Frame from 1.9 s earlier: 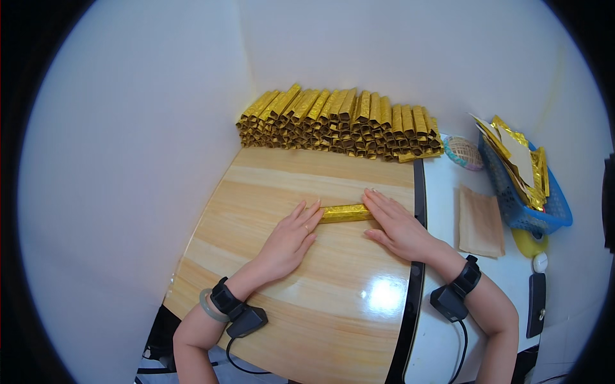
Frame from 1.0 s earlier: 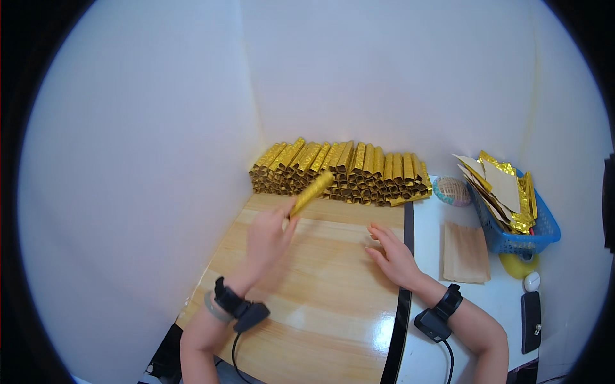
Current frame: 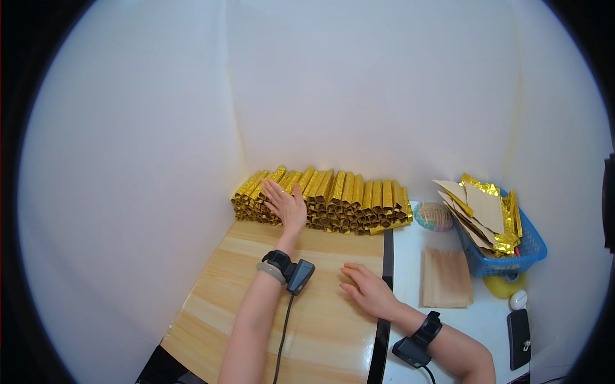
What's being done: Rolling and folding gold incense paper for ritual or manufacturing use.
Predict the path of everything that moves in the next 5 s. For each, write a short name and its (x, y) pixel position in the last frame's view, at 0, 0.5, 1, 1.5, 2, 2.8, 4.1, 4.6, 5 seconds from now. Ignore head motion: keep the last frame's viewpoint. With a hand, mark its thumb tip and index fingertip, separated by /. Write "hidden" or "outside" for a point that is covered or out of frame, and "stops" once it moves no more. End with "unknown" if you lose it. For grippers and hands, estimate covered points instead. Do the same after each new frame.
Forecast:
gold foil paper sheet with tan backing: (447, 277) (447, 277) (447, 277) (449, 278) (331, 299) (313, 295) (315, 301) (313, 300) (309, 295)
left hand: (295, 184)/(265, 179) (248, 191)/(227, 196) (253, 191)/(236, 191) (293, 271)/(291, 262) (308, 299)/(310, 269) (307, 325)/(304, 318) (306, 327)/(304, 318) (303, 326)/(303, 316) (305, 330)/(319, 311)

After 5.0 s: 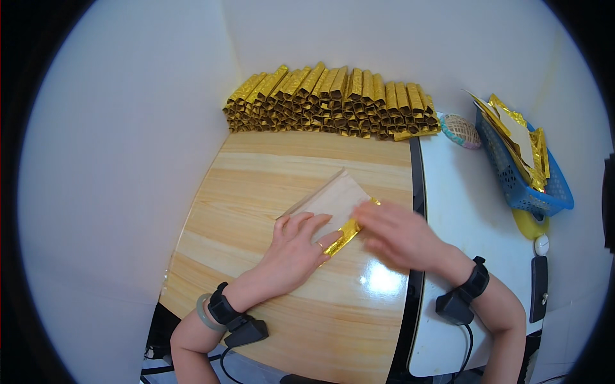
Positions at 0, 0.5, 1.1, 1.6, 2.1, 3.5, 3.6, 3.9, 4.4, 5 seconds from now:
gold foil paper sheet with tan backing: (330, 213) (330, 213) (346, 221) (343, 252) (340, 264) (341, 246) (341, 246) (331, 260) (341, 257) (342, 258)
left hand: (323, 257)/(339, 234) (324, 256)/(342, 242) (318, 241)/(316, 217) (313, 252)/(334, 247) (325, 288)/(320, 278) (332, 281)/(348, 264) (332, 279)/(348, 264) (318, 242)/(329, 233) (323, 256)/(321, 234) (322, 296)/(325, 234)
right hand: (370, 242)/(363, 214) (388, 231)/(381, 203) (353, 306)/(337, 291) (387, 250)/(371, 241) (376, 283)/(379, 272) (361, 262)/(366, 249) (359, 263)/(365, 249) (356, 272)/(363, 254) (361, 260)/(359, 221) (369, 290)/(358, 228)

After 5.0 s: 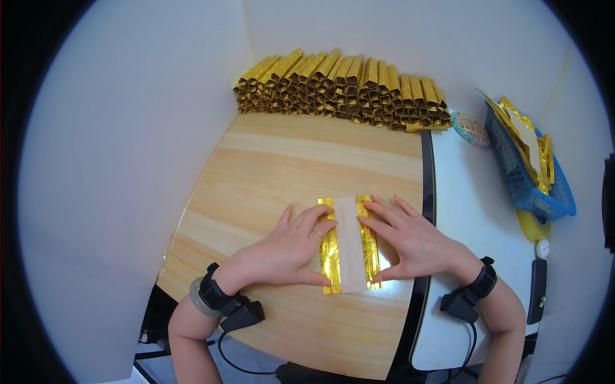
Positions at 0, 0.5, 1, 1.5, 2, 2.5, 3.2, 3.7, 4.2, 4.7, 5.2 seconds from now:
gold foil paper sheet with tan backing: (350, 245) (349, 243) (345, 219) (344, 218) (344, 214) (344, 214) (347, 207) (362, 204) (362, 204) (360, 207) (359, 210)
left hand: (326, 284)/(332, 220) (328, 280)/(331, 219) (328, 261)/(328, 251) (332, 268)/(329, 258) (331, 260)/(325, 255) (328, 252)/(325, 247) (309, 244)/(332, 242) (324, 227)/(319, 200) (324, 235)/(315, 202) stops
right hand: (374, 280)/(366, 216) (373, 283)/(364, 212) (379, 258)/(382, 243) (378, 260)/(386, 257) (373, 256)/(378, 251) (371, 251)/(374, 245) (389, 257)/(374, 247) (344, 291)/(336, 244) (316, 269)/(327, 209) (324, 241)/(343, 190) (377, 227)/(386, 183)

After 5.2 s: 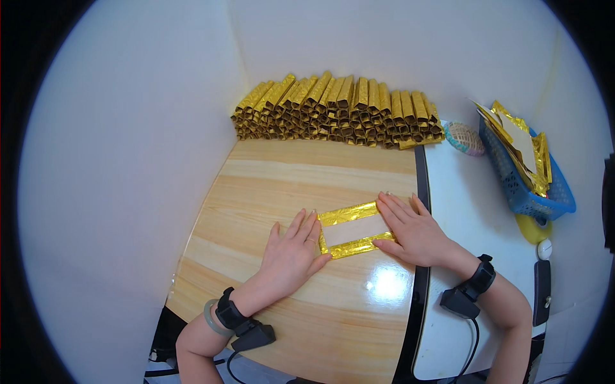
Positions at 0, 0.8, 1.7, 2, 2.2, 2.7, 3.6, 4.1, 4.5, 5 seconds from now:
gold foil paper sheet with tan backing: (357, 229) (338, 244) (338, 241) (336, 239) (330, 240) (331, 236) (339, 232) (340, 235) stops
left hand: (326, 257)/(313, 222) (338, 283)/(334, 274) (336, 286)/(342, 278) (341, 291)/(357, 280) (326, 271)/(343, 262) (296, 237)/(294, 226) (309, 257)/(306, 225) (307, 265)/(303, 254) (307, 270)/(305, 259) (308, 268)/(312, 260)
right hand: (375, 244)/(383, 201) (388, 270)/(388, 265) (381, 264)/(381, 257) (377, 264)/(377, 247) (365, 275)/(369, 236) (370, 252)/(370, 227) (374, 251)/(368, 212) (377, 252)/(380, 235) (384, 259)/(378, 250) (383, 261)/(377, 254)

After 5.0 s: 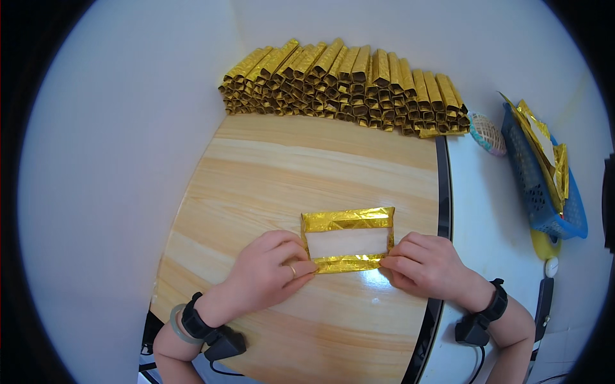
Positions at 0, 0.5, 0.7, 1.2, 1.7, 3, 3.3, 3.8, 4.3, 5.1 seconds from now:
left hand: (308, 274)/(312, 267) (310, 280)/(314, 273) (309, 277)/(307, 269) (308, 277)/(313, 272) (305, 291)/(344, 279) (299, 304)/(322, 282) (295, 302)/(306, 284) (300, 293)/(311, 278) (307, 285)/(305, 283) (301, 241)/(300, 237)
right hand: (393, 270)/(389, 263) (395, 270)/(392, 262) (391, 271)/(392, 262) (387, 266)/(393, 259) (389, 267)/(393, 259) (407, 292)/(393, 264) (409, 288)/(396, 261) (408, 275)/(395, 260) (396, 268)/(400, 260) (386, 226)/(386, 223)

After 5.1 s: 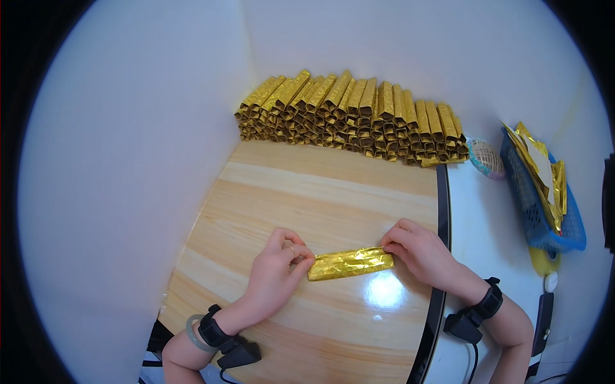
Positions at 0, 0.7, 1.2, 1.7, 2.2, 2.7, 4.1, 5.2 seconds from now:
gold foil paper sheet with tan backing: (351, 263) (351, 263) (354, 265) (348, 249) (346, 258) (343, 255) (348, 252) (341, 258)
left hand: (309, 262)/(308, 259) (309, 261)/(305, 254) (312, 266)/(314, 257) (306, 261)/(309, 255) (314, 281)/(320, 278) (309, 271)/(339, 268) (300, 269)/(338, 269) (305, 276)/(344, 271)
right hand: (389, 250)/(389, 246) (388, 250)/(391, 244) (392, 249)/(386, 239) (401, 249)/(387, 239) (395, 264)/(385, 254) (385, 261)/(372, 251) (386, 263)/(369, 255) (369, 301)/(362, 240)

